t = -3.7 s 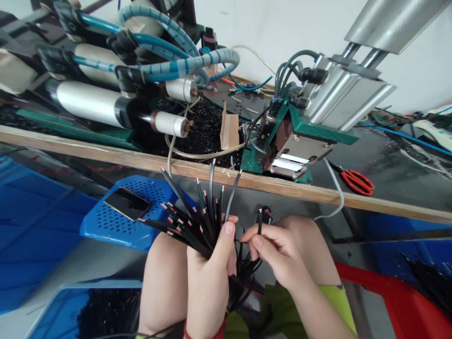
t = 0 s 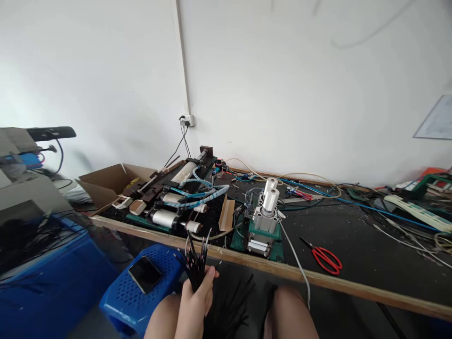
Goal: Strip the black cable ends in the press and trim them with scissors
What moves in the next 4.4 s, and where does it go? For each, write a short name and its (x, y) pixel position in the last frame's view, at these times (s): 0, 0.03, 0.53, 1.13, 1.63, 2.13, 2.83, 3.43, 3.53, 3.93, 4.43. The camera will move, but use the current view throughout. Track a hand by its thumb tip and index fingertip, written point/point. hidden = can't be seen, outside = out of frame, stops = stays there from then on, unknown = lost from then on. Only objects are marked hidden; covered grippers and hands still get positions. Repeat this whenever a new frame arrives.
bundle of black cables: (196, 273) (197, 270) (215, 278) (217, 285) (215, 298) (214, 304) stops
red-handled scissors: (323, 256) (323, 256) (323, 260) (329, 304) outside outside stops
left hand: (217, 262)/(217, 277) (218, 261)/(218, 275) (234, 270)/(231, 282) (239, 289)/(238, 291) (234, 308)/(228, 321) (233, 316)/(222, 330) (235, 320)/(219, 331) (236, 319)/(220, 334) stops

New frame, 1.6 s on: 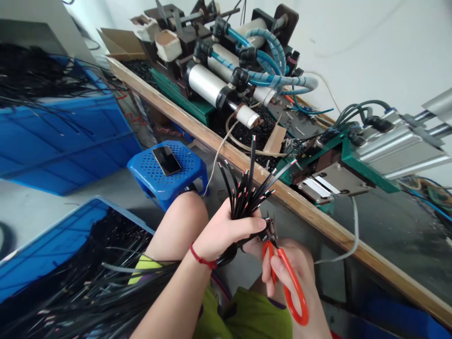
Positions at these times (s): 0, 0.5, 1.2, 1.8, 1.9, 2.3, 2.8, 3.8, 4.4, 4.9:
red-handled scissors: (282, 273) (275, 275) (272, 273) (274, 273) (274, 272) (274, 271) (275, 272) (276, 272) (272, 271) (340, 245)
left hand: (269, 223)/(252, 230) (266, 230)/(244, 234) (270, 235)/(240, 233) (273, 236)/(241, 237) (272, 235)/(242, 237) (272, 233)/(242, 237) (270, 233)/(242, 237) (269, 234)/(242, 235) (271, 234)/(241, 236) (281, 224)/(263, 215)
right hand: (266, 250)/(262, 283) (259, 258)/(254, 289) (259, 256)/(257, 289) (260, 258)/(259, 289) (259, 258)/(260, 289) (258, 256)/(260, 288) (259, 258)/(262, 290) (260, 259)/(262, 292) (255, 260)/(261, 291) unknown

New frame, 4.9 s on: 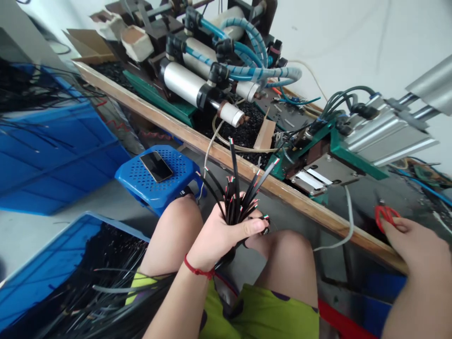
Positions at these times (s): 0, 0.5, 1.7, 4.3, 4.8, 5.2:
bundle of black cables: (234, 209) (236, 201) (263, 180) (241, 200) (239, 204) (241, 204)
red-handled scissors: (336, 238) (377, 216) stops
left hand: (277, 226)/(259, 217) (267, 205)/(258, 205) unknown

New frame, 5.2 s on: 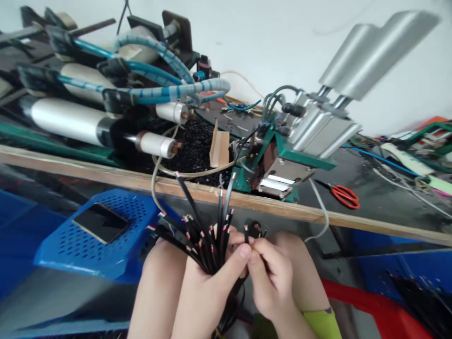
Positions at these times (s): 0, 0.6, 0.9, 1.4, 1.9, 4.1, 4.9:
bundle of black cables: (210, 252) (225, 244) (222, 245) (222, 250) (220, 260) (98, 321) hidden
red-handled scissors: (343, 194) (344, 190) (336, 215) (316, 274) (302, 305) (354, 200) (354, 200)
left hand: (252, 239)/(241, 237) (256, 231)/(251, 238) (258, 243)/(253, 249) (255, 247)/(257, 252) (253, 256)/(256, 260) (170, 282)/(169, 280) unknown
right hand: (248, 246)/(247, 276) (355, 190)/(344, 196) unknown

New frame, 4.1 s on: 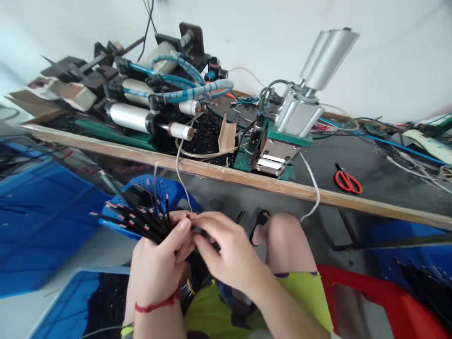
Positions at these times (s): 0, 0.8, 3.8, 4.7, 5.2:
bundle of black cables: (152, 226) hidden outside hidden (172, 260)

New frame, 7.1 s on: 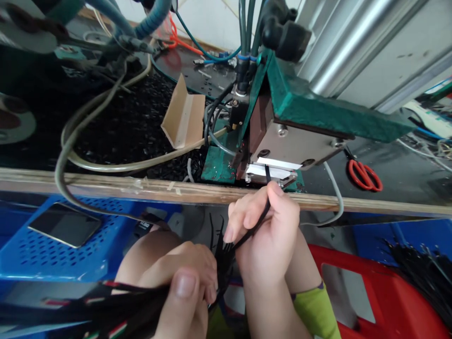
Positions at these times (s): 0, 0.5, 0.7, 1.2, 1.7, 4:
bundle of black cables: (138, 309) (147, 298) (143, 299) (139, 304) (129, 306) outside
left hand: (199, 264)/(213, 293) (205, 263)/(217, 286) (200, 262)/(215, 286) (185, 256)/(211, 288) (184, 255)/(209, 292) unknown

